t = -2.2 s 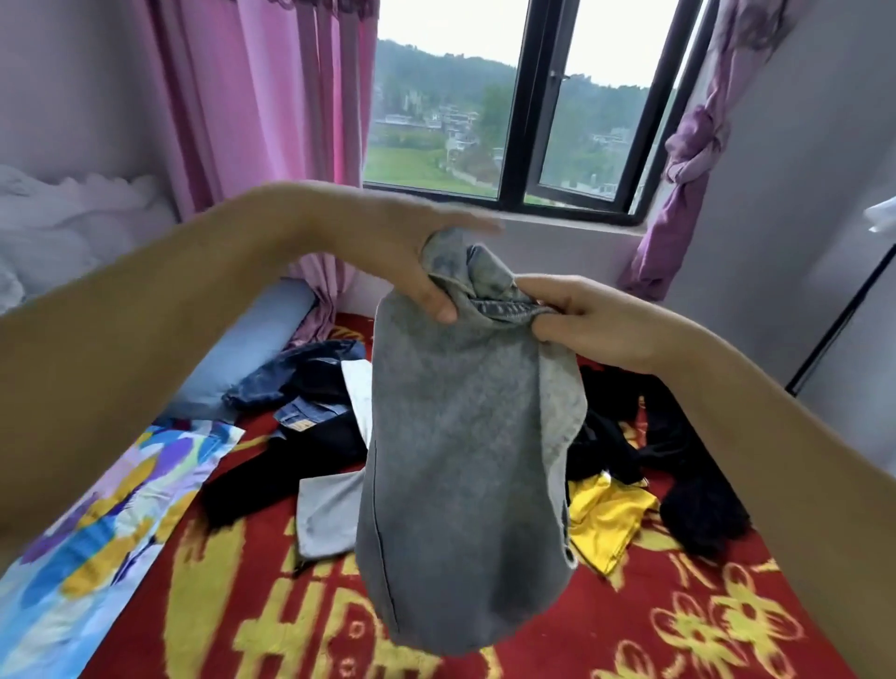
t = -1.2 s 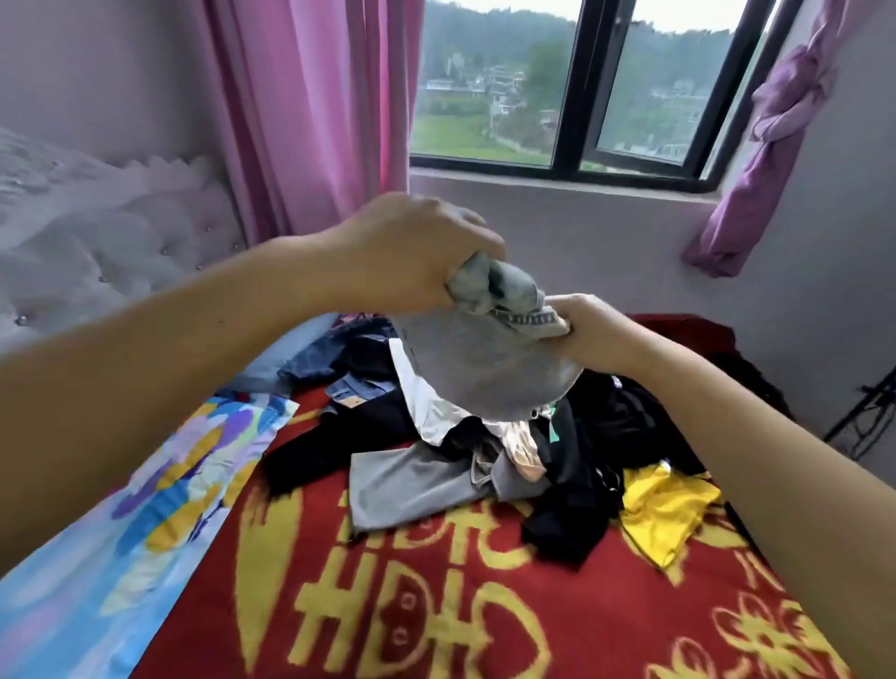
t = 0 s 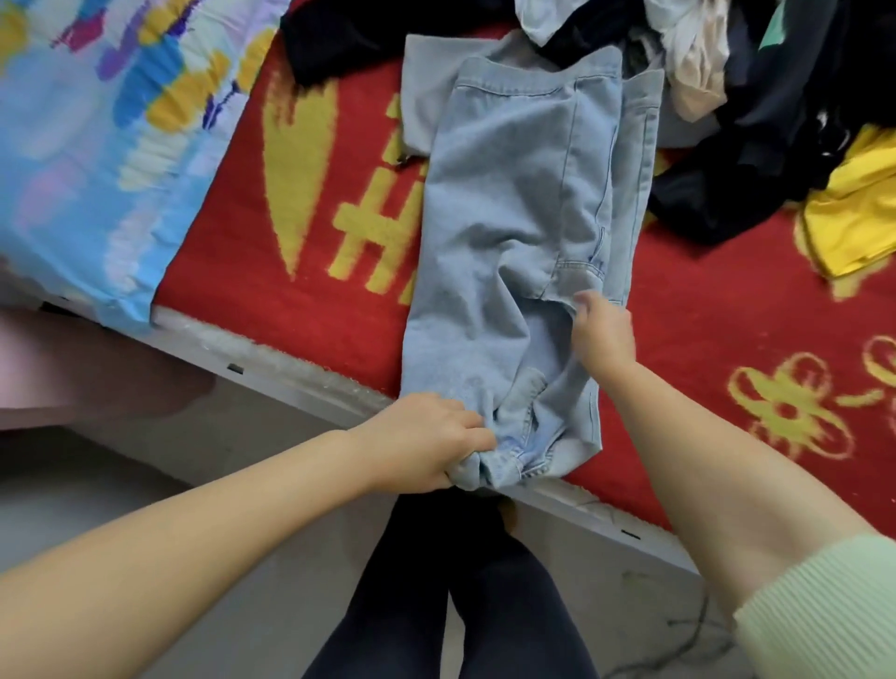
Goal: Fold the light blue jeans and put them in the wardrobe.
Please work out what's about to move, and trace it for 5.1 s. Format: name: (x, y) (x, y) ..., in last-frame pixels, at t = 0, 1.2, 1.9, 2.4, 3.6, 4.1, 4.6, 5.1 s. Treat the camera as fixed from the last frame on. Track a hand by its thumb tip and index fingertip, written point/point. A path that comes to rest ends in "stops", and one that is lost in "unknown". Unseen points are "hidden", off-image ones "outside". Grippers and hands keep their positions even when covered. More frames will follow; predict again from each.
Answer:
light blue jeans: (521, 266) (545, 253) (545, 257) (541, 254) (530, 279) (535, 277) (542, 255) (520, 275)
left hand: (440, 475)/(465, 456) (529, 269)/(528, 211) (490, 398)/(507, 330) (437, 371)/(502, 338) (507, 247)/(505, 214) (460, 370)/(501, 319) (457, 281)/(506, 254) (389, 319)/(450, 233)
right hand: (591, 314)/(582, 299) (601, 315)/(597, 294) (533, 430)/(532, 357) (584, 390)/(542, 356) (558, 259)/(574, 228) (555, 401)/(534, 341) (592, 311)/(559, 264) (630, 306)/(551, 237)

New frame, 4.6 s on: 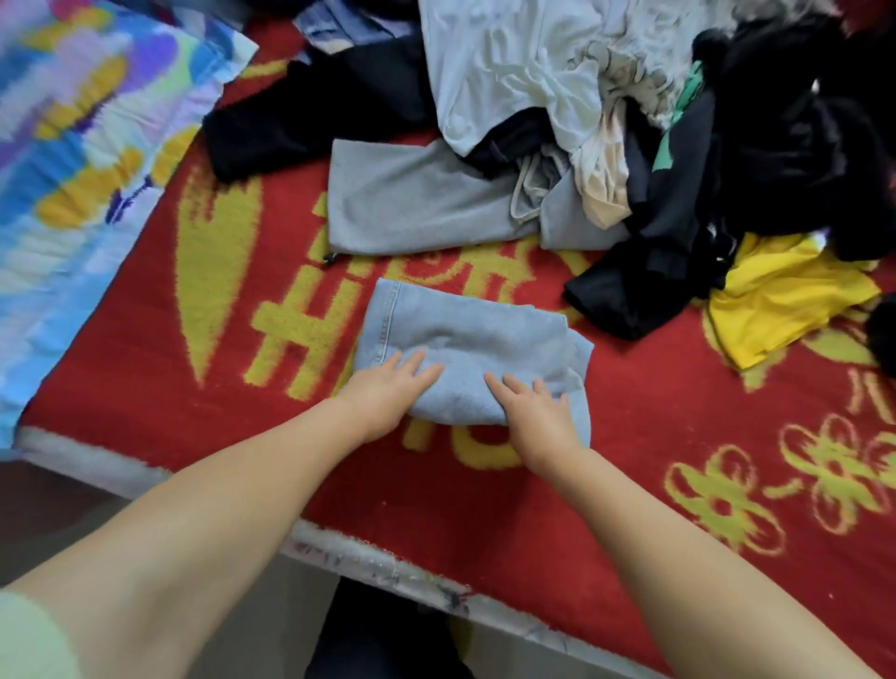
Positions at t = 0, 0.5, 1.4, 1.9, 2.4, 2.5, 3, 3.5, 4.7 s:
light blue jeans: (473, 357) (430, 436) hidden hidden outside outside outside outside outside
left hand: (385, 388)/(436, 356) (272, 501)/(347, 393) unknown
right hand: (526, 414)/(491, 365) (551, 461)/(464, 386) outside unknown

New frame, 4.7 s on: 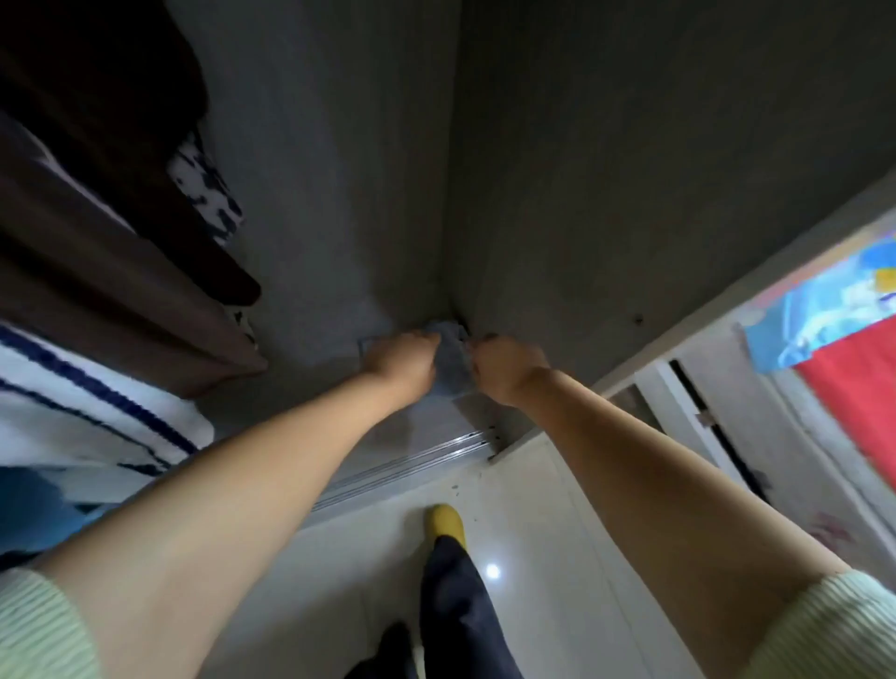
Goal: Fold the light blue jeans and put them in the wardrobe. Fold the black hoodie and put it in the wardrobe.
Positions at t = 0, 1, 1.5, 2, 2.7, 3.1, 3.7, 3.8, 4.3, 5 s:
left hand: (425, 354)/(430, 341) outside outside outside outside outside outside outside outside outside
right hand: (476, 360)/(473, 348) outside outside outside outside outside outside outside outside outside

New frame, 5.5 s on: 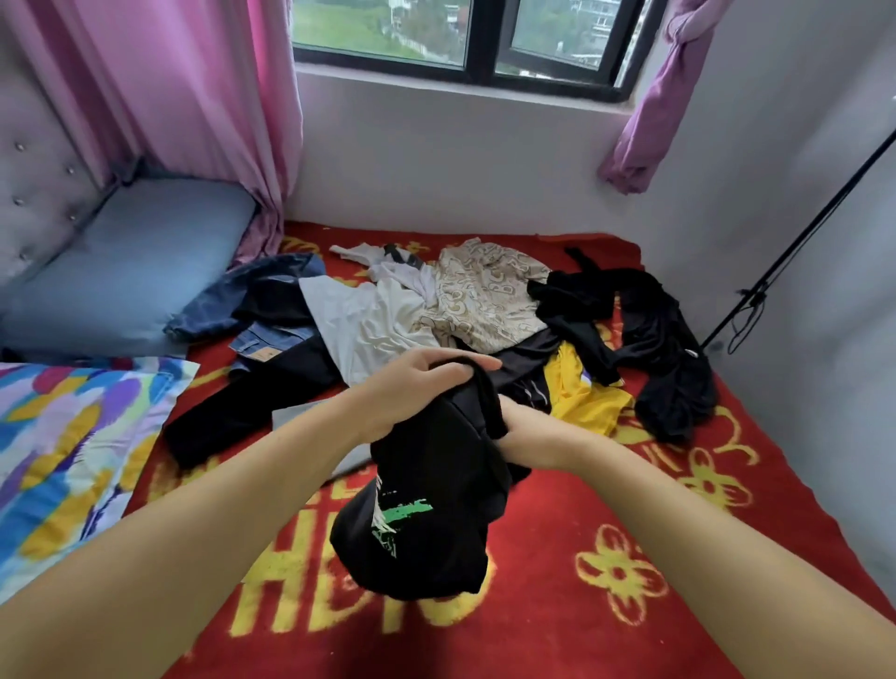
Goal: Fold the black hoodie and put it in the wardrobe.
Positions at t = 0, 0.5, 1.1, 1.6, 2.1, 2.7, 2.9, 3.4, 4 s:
black hoodie with green print: (424, 490) (446, 403) (471, 434) (425, 390) (375, 396) (461, 349) (475, 345) (570, 372) (520, 377)
left hand: (467, 368)/(503, 368) (442, 227)/(447, 239) (492, 313)/(497, 236) (427, 181)/(443, 157) (366, 207)/(393, 189) (230, 157)/(260, 169) (209, 141)/(244, 159) (567, 392)/(536, 331) (369, 202)/(379, 218)
right hand: (461, 444)/(442, 410) (521, 330)/(519, 327) (469, 254)/(464, 253) (530, 396)/(518, 405) (459, 344)/(456, 358) (579, 154)/(573, 182) (606, 100)/(595, 137) (595, 68)/(590, 105) (687, 222)/(664, 226)

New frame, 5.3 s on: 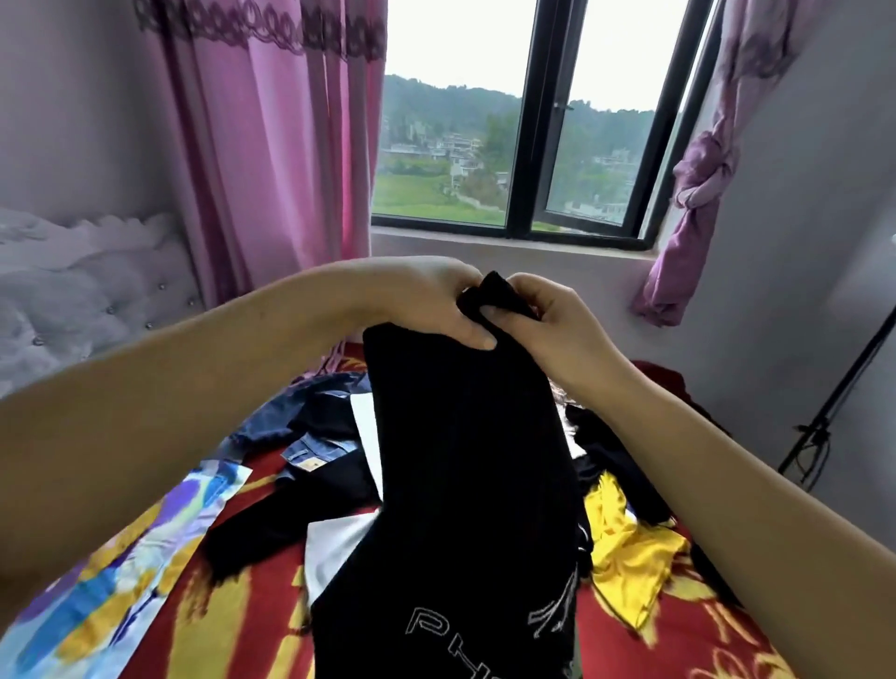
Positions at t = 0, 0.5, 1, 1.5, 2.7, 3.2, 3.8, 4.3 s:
black hoodie with green print: (469, 497) (458, 436) (464, 415) (442, 400) (390, 343) (351, 634) (351, 653) (346, 638)
left hand: (499, 343)/(496, 322) (487, 231)/(499, 218) (465, 196)/(495, 193) (428, 171)/(450, 155) (301, 209)/(308, 187) outside outside outside
right hand: (481, 308)/(486, 317) (515, 408)/(503, 407) (493, 396)/(497, 390) (558, 412)/(542, 426) (597, 402)/(585, 388) (545, 657)/(534, 631) (516, 586)/(536, 595) (490, 501)/(492, 512)

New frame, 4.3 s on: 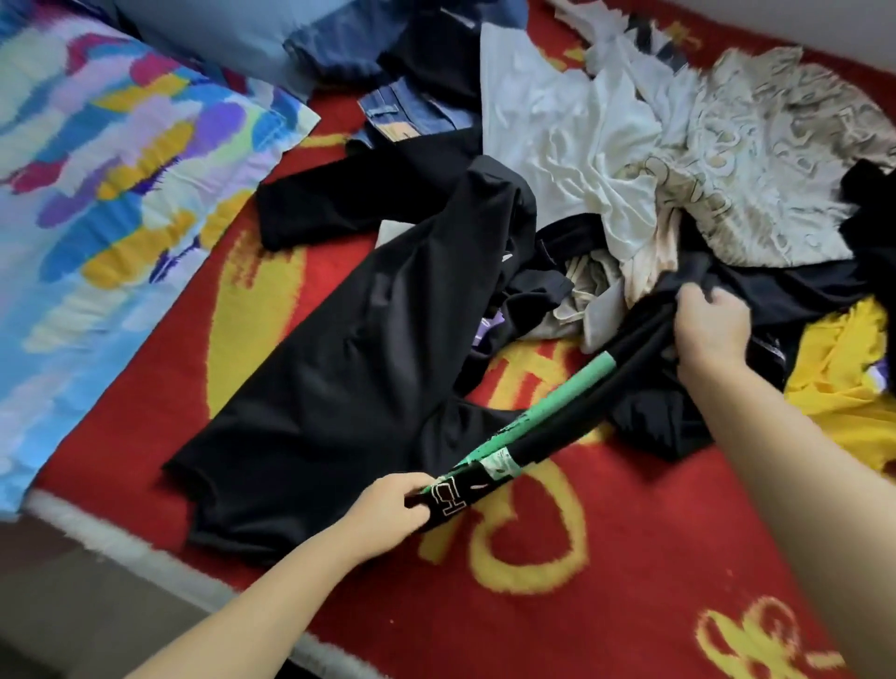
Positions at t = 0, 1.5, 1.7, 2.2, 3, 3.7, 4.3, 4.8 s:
black hoodie with green print: (399, 392) (344, 492) (378, 438) (390, 423) (373, 453) (383, 447) (390, 449) (392, 426)
left hand: (422, 511)/(448, 499) (196, 577)/(212, 592) (299, 424)/(310, 428) (280, 524)/(335, 468) (370, 354)/(381, 327) (378, 416)/(395, 372) (301, 516)/(356, 459) (315, 435)/(381, 401)
right hand: (686, 292)/(684, 313) (339, 674)/(326, 639) (420, 533)/(428, 524) (396, 576)/(378, 492) (455, 402)/(478, 377) (406, 434)/(440, 403) (357, 546)/(379, 467) (415, 491)/(409, 417)

